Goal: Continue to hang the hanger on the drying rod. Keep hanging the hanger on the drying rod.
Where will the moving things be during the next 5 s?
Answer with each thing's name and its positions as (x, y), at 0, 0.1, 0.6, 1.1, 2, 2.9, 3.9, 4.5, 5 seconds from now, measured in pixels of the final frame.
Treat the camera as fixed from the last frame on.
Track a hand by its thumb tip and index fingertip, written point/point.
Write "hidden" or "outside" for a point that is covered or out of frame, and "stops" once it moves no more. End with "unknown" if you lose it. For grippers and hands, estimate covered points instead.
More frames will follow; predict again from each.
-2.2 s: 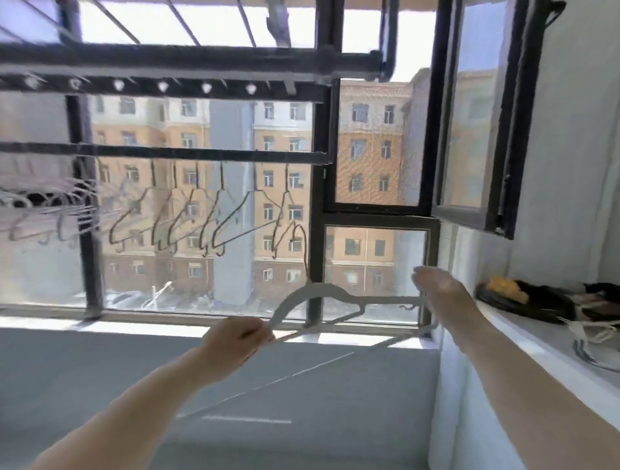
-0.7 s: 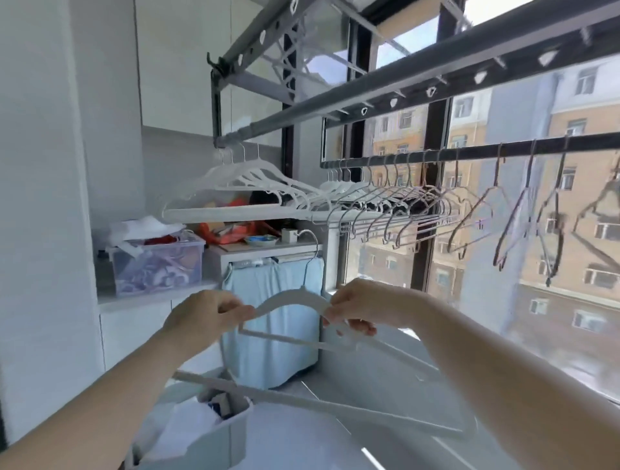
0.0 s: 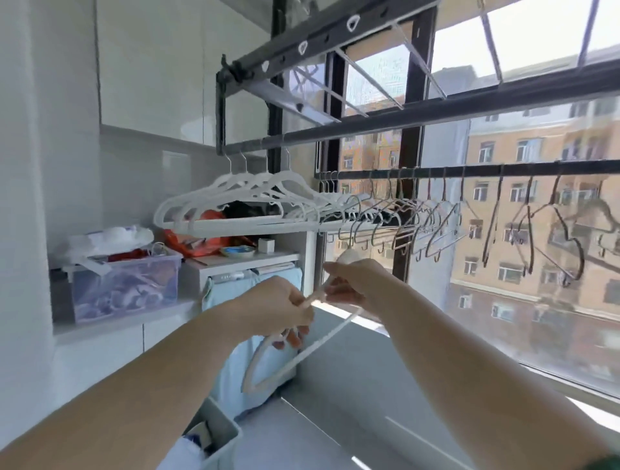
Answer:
white plastic hanger: (310, 325) (305, 301) (300, 233) (307, 194) (320, 214) (314, 205) stops
left hand: (319, 310)/(315, 321) (295, 295)/(295, 309) (265, 219)/(266, 230) (275, 180)/(278, 191) (294, 197)/(292, 207) (561, 344)/(579, 360) unknown
right hand: (318, 269)/(326, 281) (310, 262)/(316, 272) (335, 131)/(322, 125) (338, 115)/(313, 91) (316, 131)/(331, 128) outside unknown

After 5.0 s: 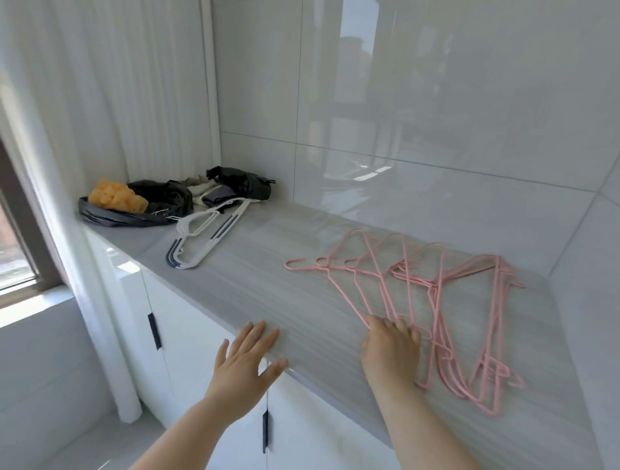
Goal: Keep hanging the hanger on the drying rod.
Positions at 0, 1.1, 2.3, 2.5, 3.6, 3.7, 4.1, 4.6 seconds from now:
thin pink hanger: (360, 274) (92, 282) hidden hidden hidden hidden hidden hidden
left hand: (283, 368)/(276, 314) (118, 254)/(130, 247) unknown
right hand: (372, 357)/(365, 339) (157, 358)/(172, 314) unknown

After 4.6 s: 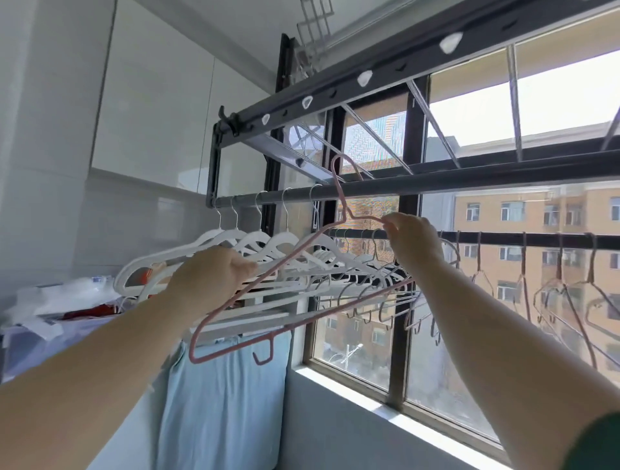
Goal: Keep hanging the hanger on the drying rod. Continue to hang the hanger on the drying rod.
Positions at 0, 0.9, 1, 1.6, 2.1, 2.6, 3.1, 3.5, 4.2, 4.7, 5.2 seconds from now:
thin pink hanger: (325, 271) (323, 283) (326, 285) (332, 281) stops
left hand: (255, 258)/(247, 280) (280, 276)/(291, 265) (284, 276)/(293, 266) outside unknown
right hand: (389, 218)/(381, 218) (396, 249)/(381, 241) (399, 248)/(384, 238) outside unknown

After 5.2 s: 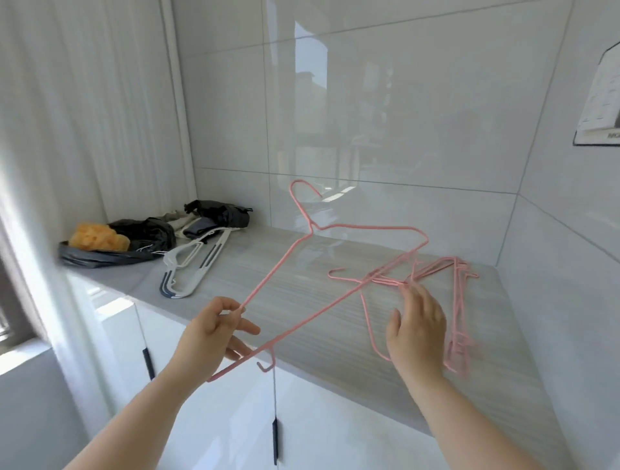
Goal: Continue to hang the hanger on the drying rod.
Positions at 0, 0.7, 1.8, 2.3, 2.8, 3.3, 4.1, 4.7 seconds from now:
thin pink hanger: (315, 271) outside hidden hidden hidden hidden hidden hidden
left hand: (236, 311)/(243, 314) outside unknown
right hand: (396, 309)/(400, 288) (65, 438)/(80, 427) unknown

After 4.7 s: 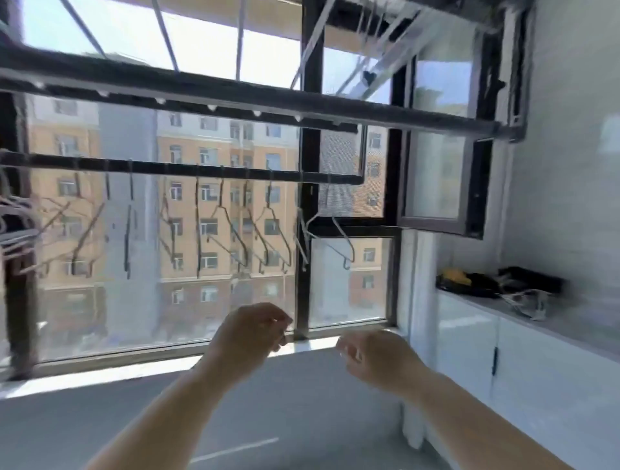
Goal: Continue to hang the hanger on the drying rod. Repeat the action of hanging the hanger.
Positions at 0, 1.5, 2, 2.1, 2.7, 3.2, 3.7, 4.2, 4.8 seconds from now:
thin pink hanger: hidden outside outside outside outside outside (523, 312) (300, 372) outside
left hand: (288, 319)/(295, 329) outside outside outside outside (614, 307)/outside (441, 329)/(465, 326) (268, 343)/(251, 337) outside
right hand: (339, 345)/(330, 341) outside outside outside outside outside (494, 294)/(489, 289) (278, 311)/(257, 316) outside

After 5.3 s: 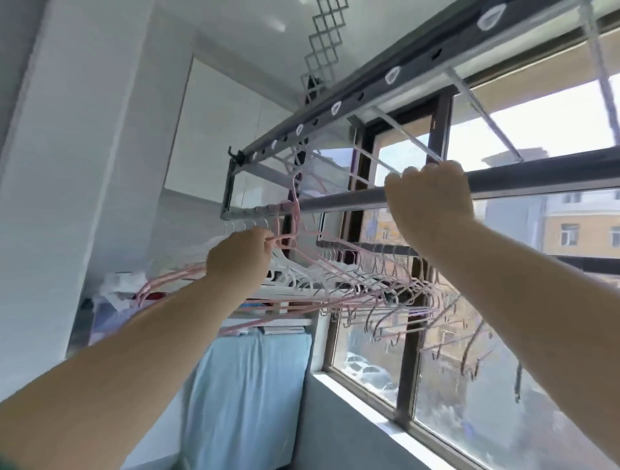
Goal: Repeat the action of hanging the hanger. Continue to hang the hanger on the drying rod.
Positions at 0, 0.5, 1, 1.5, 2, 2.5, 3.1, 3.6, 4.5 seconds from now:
thin pink hanger: (286, 281) (296, 289) (282, 302) hidden hidden hidden hidden hidden hidden
left hand: (264, 230)/(267, 238) (282, 247)/(287, 249) (322, 303)/(334, 295) unknown
right hand: (395, 191)/(400, 183) (401, 187)/(402, 179) (462, 251)/(450, 232) unknown

